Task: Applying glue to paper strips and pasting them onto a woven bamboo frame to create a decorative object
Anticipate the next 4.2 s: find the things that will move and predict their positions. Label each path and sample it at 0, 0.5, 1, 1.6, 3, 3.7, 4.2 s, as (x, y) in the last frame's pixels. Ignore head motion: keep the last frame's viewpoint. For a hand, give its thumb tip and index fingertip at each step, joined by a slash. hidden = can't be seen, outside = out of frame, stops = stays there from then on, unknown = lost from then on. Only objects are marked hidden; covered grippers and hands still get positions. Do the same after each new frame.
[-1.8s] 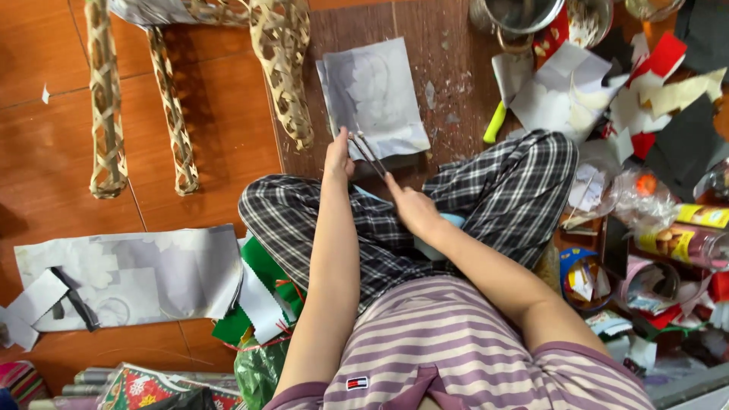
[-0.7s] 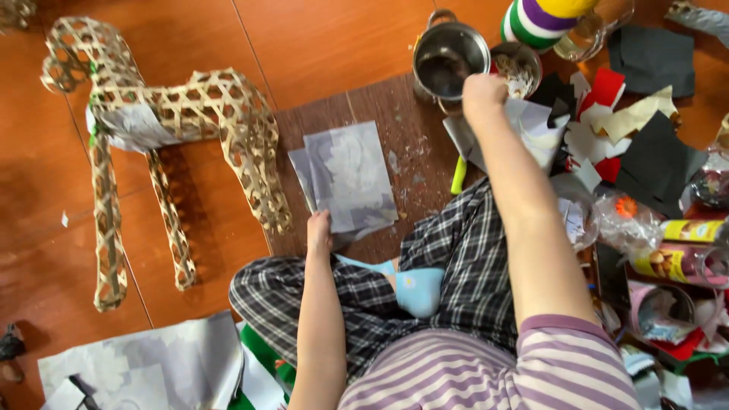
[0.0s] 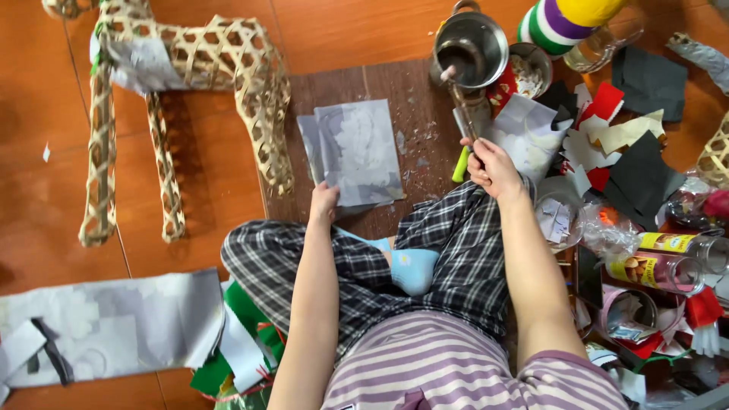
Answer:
pair of dark chopsticks: (460, 110) (468, 73) (404, 167) (386, 134) (387, 166) (471, 73) (473, 94)
grey patterned paper sheet: (359, 153) (361, 151) (360, 151) (358, 149) (358, 148) (358, 152) (357, 138)
left hand: (344, 186)/(340, 177) (347, 187)/(343, 176) (349, 187)/(346, 178) (349, 186)/(347, 179) (342, 187)/(340, 189) (345, 185)/(331, 188) (340, 169)/(329, 170)
right hand: (475, 138)/(463, 137) (464, 122)/(454, 115) (413, 214)/(407, 184) (389, 175)/(392, 164) (396, 219)/(397, 193) (463, 96)/(480, 78) (357, 189)/(351, 177)

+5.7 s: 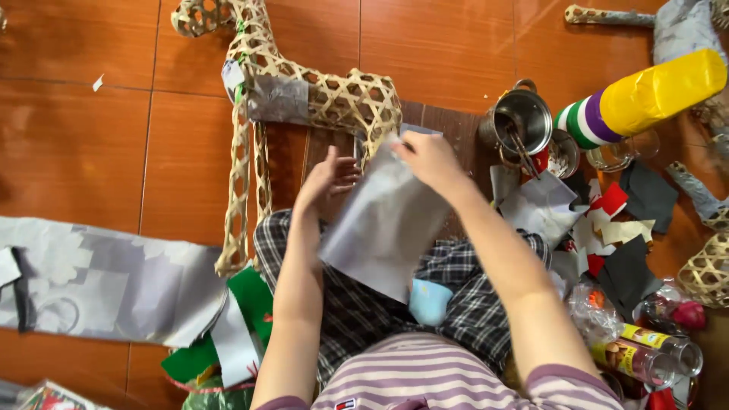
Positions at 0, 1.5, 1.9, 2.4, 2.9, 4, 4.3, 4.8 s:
grey patterned paper sheet: (385, 214) (366, 164) (369, 159) (378, 144) stops
left hand: (336, 145)/(354, 161) (345, 147)/(346, 149) (341, 140)/(340, 130) (382, 146)/(360, 131) (388, 142)/(380, 140) (387, 138)/(388, 147) (374, 134)/(383, 146) (371, 138)/(366, 140)
right hand: (393, 148)/(407, 153) (353, 141)/(385, 114) (354, 140)/(399, 108) (377, 140)/(393, 139) (383, 160)/(389, 145) (392, 148)/(394, 147) (388, 151)/(385, 148) (391, 147)/(392, 146)

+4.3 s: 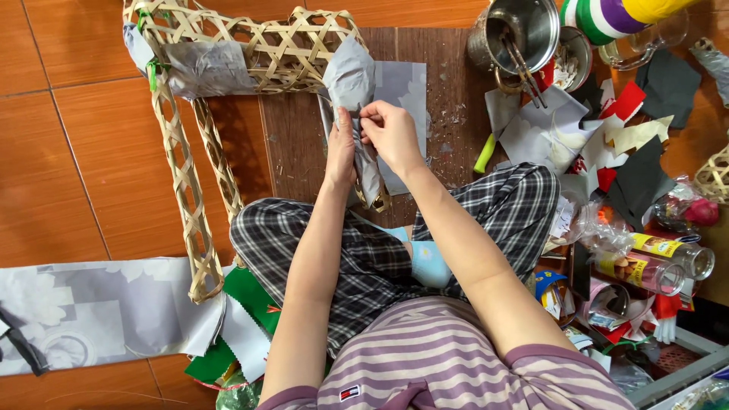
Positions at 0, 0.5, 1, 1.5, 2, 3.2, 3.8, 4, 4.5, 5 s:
pair of dark chopsticks: (524, 72) (524, 72) (524, 72) (528, 45) (514, 47) (513, 89) (371, 113) (373, 170) (401, 205) (356, 112)
woven bamboo horse frame: (253, 57) (251, 55) outside outside outside (168, 3) stops
grey patterned paper sheet: (353, 100) (352, 101) (284, 42) (278, 24) (285, 8) (280, 63) stops
grey patterned paper sheet: (401, 100) (401, 100) (401, 100) (401, 100) (401, 100) (387, 124) (383, 119) (381, 124) stops
left hand: (341, 102)/(356, 110) (339, 105)/(335, 103) (295, 51)/(273, 39) (305, 56)/(245, 7) (299, 34)/outside (372, 161)/(361, 160) (368, 155)/(364, 155) (359, 155)/(359, 157) (361, 155)/(356, 154) (357, 155)/(352, 155)
right hand: (363, 119)/(359, 115) (366, 116)/(366, 114) (428, 168)/(423, 167) (504, 89)/(522, 75) (520, 63)/(520, 67) (510, 142)/(503, 127) (394, 157)/(385, 136) (388, 219)/(382, 189) (424, 246)/(416, 220) (375, 156)/(373, 129)

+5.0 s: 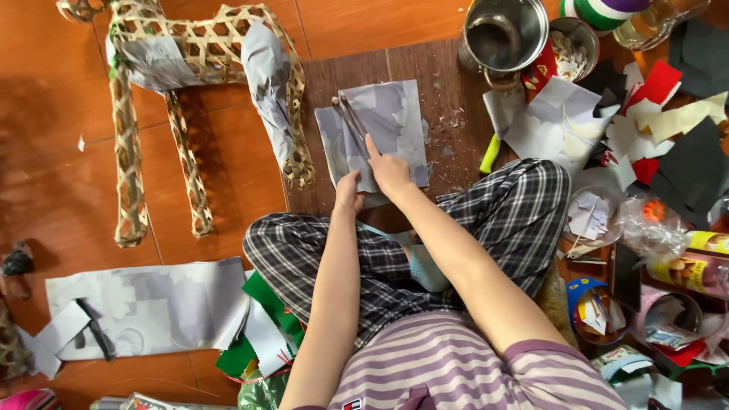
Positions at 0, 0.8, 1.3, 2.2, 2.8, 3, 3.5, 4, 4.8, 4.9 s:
pair of dark chopsticks: (353, 124) (423, 157) (506, 59) (518, 71) stops
woven bamboo horse frame: (191, 52) (191, 52) (191, 52) (213, 43) (306, 30) (313, 32) (313, 32) (313, 32) (307, 28) (311, 32)
grey patterned paper sheet: (384, 134) (385, 129) (395, 136) (430, 117) (457, 246) (400, 211) (320, 127) (312, 108) (298, 125) (299, 123)
left hand: (366, 164)/(365, 166) (368, 159)/(367, 160) (382, 162)/(381, 163) (133, 204)/(149, 200) (406, 175)/(405, 175) (394, 217)/(396, 209) (256, 90)/(245, 80) (280, 88)/(265, 66) (258, 78)/(238, 71) (273, 82)/(247, 78)
right hand: (375, 161)/(372, 137) (448, 201)/(441, 172) (501, 87)/(519, 80) (495, 146)/(485, 140) (457, 215)/(452, 216) (346, 158)/(352, 157) (258, 71)/(275, 68) (270, 102)/(258, 81) (271, 99)/(273, 85) (275, 103)/(277, 93)

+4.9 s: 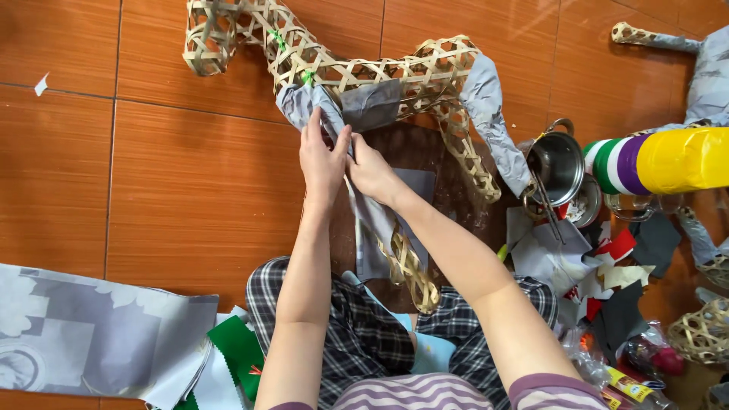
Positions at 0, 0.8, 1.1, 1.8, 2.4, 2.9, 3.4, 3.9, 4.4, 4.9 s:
pair of dark chopsticks: (548, 208) (548, 208) (548, 208) (548, 208) (548, 208) (548, 208) (548, 208) (557, 193) (545, 219) (559, 323)
woven bamboo horse frame: (390, 85) (391, 100) (390, 100) (407, 117) (400, 101) (402, 94) (399, 108) stops
grey patterned paper sheet: (351, 177) (355, 174) (347, 168) (343, 160) (336, 151) stops
small grey paper piece: (523, 229) (523, 229) (523, 229) (523, 229) (523, 229) (523, 229) (524, 222) (450, 295) (463, 294) (475, 295)
left hand: (346, 128)/(316, 108) (338, 130)/(308, 112) (333, 137)/(307, 134) (326, 205)/(327, 200) (341, 144)/(351, 149) (375, 224)/(375, 219) (450, 299)/(451, 292) (437, 279)/(432, 271) (446, 284)/(446, 271) (455, 288)/(453, 264)
right hand: (342, 152)/(343, 138) (389, 172)/(351, 173) (354, 191)/(347, 182) (374, 265)/(383, 217) (379, 248)/(374, 224) (503, 260)/(503, 263) (499, 227)/(498, 228) (536, 215)/(538, 209) (544, 248)/(536, 232) (558, 353)/(560, 317)

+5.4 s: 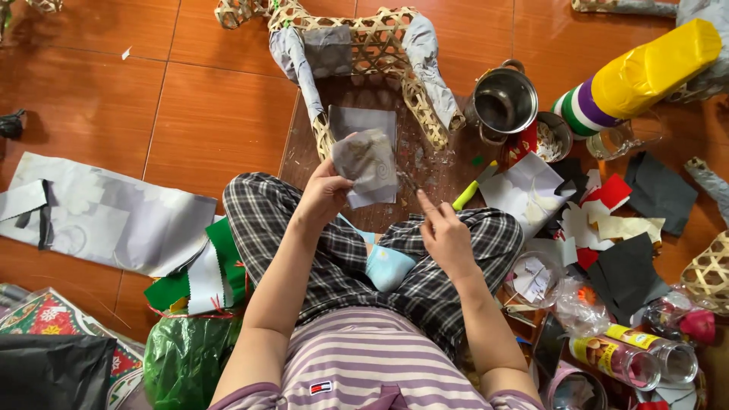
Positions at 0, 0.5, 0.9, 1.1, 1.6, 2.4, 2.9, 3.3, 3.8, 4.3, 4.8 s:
pair of dark chopsticks: (410, 186) (363, 210) (372, 219) (399, 200) (377, 195) (374, 190) (381, 179) (386, 181) (389, 175) (508, 117) (499, 122)
small grey paper piece: (364, 162) (329, 154) (336, 152) (344, 149) (339, 142) (337, 160) (344, 165) (347, 165) (357, 172) (360, 151) (346, 84)
left hand: (359, 179)/(355, 143) (329, 133)/(344, 125) (318, 126)/(333, 119) (311, 134)/(327, 124) (302, 138)/(319, 123) (295, 150)/(322, 137) (329, 163)/(330, 152) (334, 165)/(334, 154) (342, 166)/(342, 154) (346, 147)/(351, 136) (347, 84)/(354, 85)
right hand: (427, 222)/(416, 193) (400, 257)/(385, 237) (403, 265)/(391, 240) (419, 252)/(410, 224) (400, 246)/(396, 219) (396, 237)/(391, 210) (397, 236)/(393, 207) (405, 230)/(402, 204) (416, 224)/(409, 195) (511, 144)/(513, 137) (362, 89)/(353, 86)

